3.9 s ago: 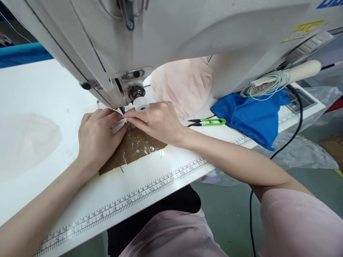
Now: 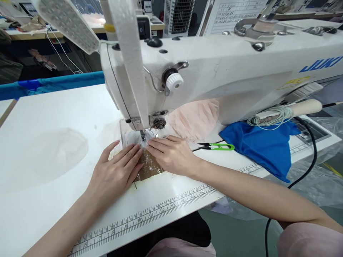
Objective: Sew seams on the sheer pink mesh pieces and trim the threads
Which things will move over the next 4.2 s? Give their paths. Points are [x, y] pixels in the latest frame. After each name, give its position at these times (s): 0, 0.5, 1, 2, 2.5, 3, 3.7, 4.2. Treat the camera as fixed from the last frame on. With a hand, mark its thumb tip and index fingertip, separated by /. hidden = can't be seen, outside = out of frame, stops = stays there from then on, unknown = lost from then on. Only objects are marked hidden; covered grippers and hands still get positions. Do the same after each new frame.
sheer pink mesh piece: [141, 141] [139, 139] [136, 136] [111, 136] [106, 155] [59, 192] hidden outside
left hand: [140, 162]/[145, 151] [140, 159]/[143, 148] [140, 153]/[141, 142] [140, 155]/[138, 139] [106, 143]/[110, 142] [72, 154]/[82, 155] outside/[73, 223] outside
right hand: [155, 149]/[147, 148] [155, 146]/[148, 145] [156, 144]/[148, 142] [162, 140]/[151, 138] [149, 150]/[142, 147] [112, 160]/[109, 157] unknown

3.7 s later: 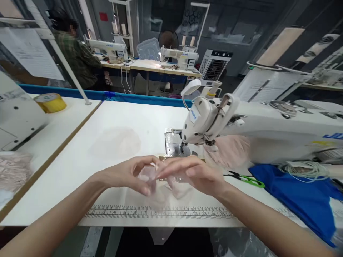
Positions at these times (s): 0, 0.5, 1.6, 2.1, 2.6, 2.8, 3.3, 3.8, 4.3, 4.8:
sheer pink mesh piece: [162, 186] [116, 154] [124, 140] stops
sheer pink mesh piece: hidden hidden hidden hidden [232, 145] [236, 146] [190, 182] [186, 181] [200, 196] [183, 197]
left hand: [153, 196]/[164, 177] [111, 129]/[112, 133] [119, 125]/[121, 122] unknown
right hand: [183, 170]/[161, 179] [129, 156]/[124, 138] [143, 134]/[138, 132] [149, 149]/[146, 142] [263, 155]/[247, 142] [264, 152]/[249, 143] [198, 168]/[216, 186] [200, 160]/[204, 173] [204, 159]/[190, 167] [199, 180]/[195, 177]

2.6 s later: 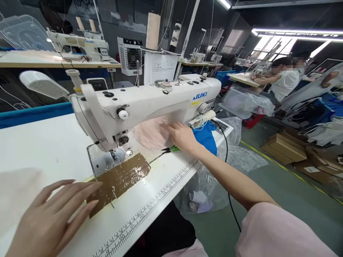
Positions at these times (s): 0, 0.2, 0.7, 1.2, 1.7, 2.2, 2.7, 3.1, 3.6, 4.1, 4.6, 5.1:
sheer pink mesh piece: [154, 132] [156, 132] [117, 203] [114, 204] [123, 218] [115, 227] [122, 216] [122, 206] [121, 200] [122, 204] [125, 212] [127, 193]
left hand: [84, 208]/[95, 185] [113, 198]/[126, 178] [123, 200]/[119, 182] [102, 182]/[108, 180] [114, 197]/[119, 182] [85, 200]/[92, 187] [119, 186]/[111, 194] [110, 182]/[114, 182] [109, 181]/[111, 184] [109, 182]/[113, 172] [121, 191]/[118, 208] [111, 177]/[111, 169]
right hand: [173, 130]/[163, 125] [173, 128]/[164, 124] [107, 191]/[136, 192] [116, 174]/[129, 181] [110, 175]/[105, 191] [125, 194]/[121, 192] [123, 188]/[120, 185] [122, 175]/[121, 179] [118, 178]/[115, 177] [119, 179]/[114, 186] [120, 189]/[122, 193] [119, 164]/[120, 169]

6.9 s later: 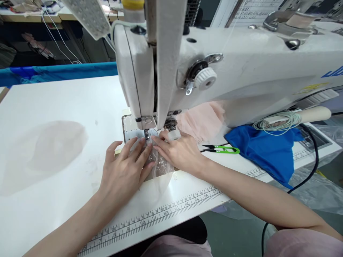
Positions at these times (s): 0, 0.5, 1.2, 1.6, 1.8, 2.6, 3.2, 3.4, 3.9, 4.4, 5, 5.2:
sheer pink mesh piece: [158, 167] [156, 165] [154, 163] [150, 152] [150, 151] [148, 153] [150, 159] [149, 156] [151, 158] [150, 149] stops
left hand: [152, 158]/[152, 143] [150, 156]/[152, 141] [136, 167]/[145, 178] [154, 157]/[148, 158] [153, 152]/[142, 168] unknown
right hand: [156, 145]/[156, 140] [157, 143]/[155, 139] [167, 175]/[168, 168] [165, 147]/[157, 147] [165, 145]/[157, 148] [164, 145]/[158, 149] [163, 167]/[163, 172] [162, 167]/[163, 172] [161, 161]/[161, 165] [159, 147]/[158, 152] [159, 153]/[153, 152] [159, 153]/[153, 152]

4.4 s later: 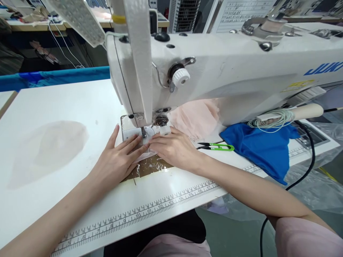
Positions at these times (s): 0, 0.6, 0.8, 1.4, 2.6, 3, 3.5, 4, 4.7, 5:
sheer pink mesh piece: [146, 146] [146, 148] [146, 147] [143, 142] [142, 138] [140, 137] [139, 136] [142, 152] [147, 155] [146, 154]
left hand: [140, 155]/[149, 145] [140, 161]/[149, 150] [139, 161]/[149, 151] [139, 153]/[149, 143] [137, 149]/[145, 138] [137, 148]/[144, 137] [141, 153]/[139, 133] [129, 148]/[139, 140] [138, 155]/[148, 143] [137, 154]/[147, 143]
right hand: [154, 144]/[154, 150] [154, 150]/[149, 149] [154, 150]/[149, 149] [153, 144]/[148, 142] [152, 141]/[149, 139] [152, 140]/[148, 137] [154, 139]/[149, 137] [153, 150]/[146, 153] [151, 143]/[150, 137] [151, 144]/[150, 137]

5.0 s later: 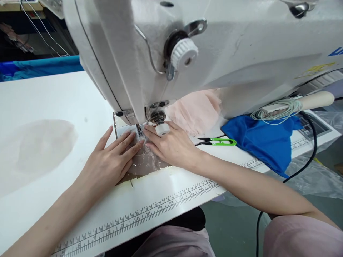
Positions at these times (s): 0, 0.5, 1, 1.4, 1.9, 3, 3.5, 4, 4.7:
sheer pink mesh piece: [143, 154] [143, 154] [145, 151] [143, 152] [142, 151] [141, 150] [140, 146] [140, 143] [138, 140]
left hand: [132, 155]/[143, 141] [131, 154]/[142, 141] [141, 168]/[147, 152] [141, 166]/[141, 153] [135, 162]/[142, 150] [135, 158]/[142, 145] [132, 158]/[141, 147] [132, 160]/[143, 149] [136, 161]/[142, 149]
right hand: [147, 142]/[146, 135] [147, 142]/[147, 134] [149, 150]/[148, 145] [151, 151]/[148, 150] [151, 156]/[148, 160] [152, 149]/[148, 154] [150, 150]/[148, 153] [150, 150]/[147, 152] [151, 151]/[144, 148]

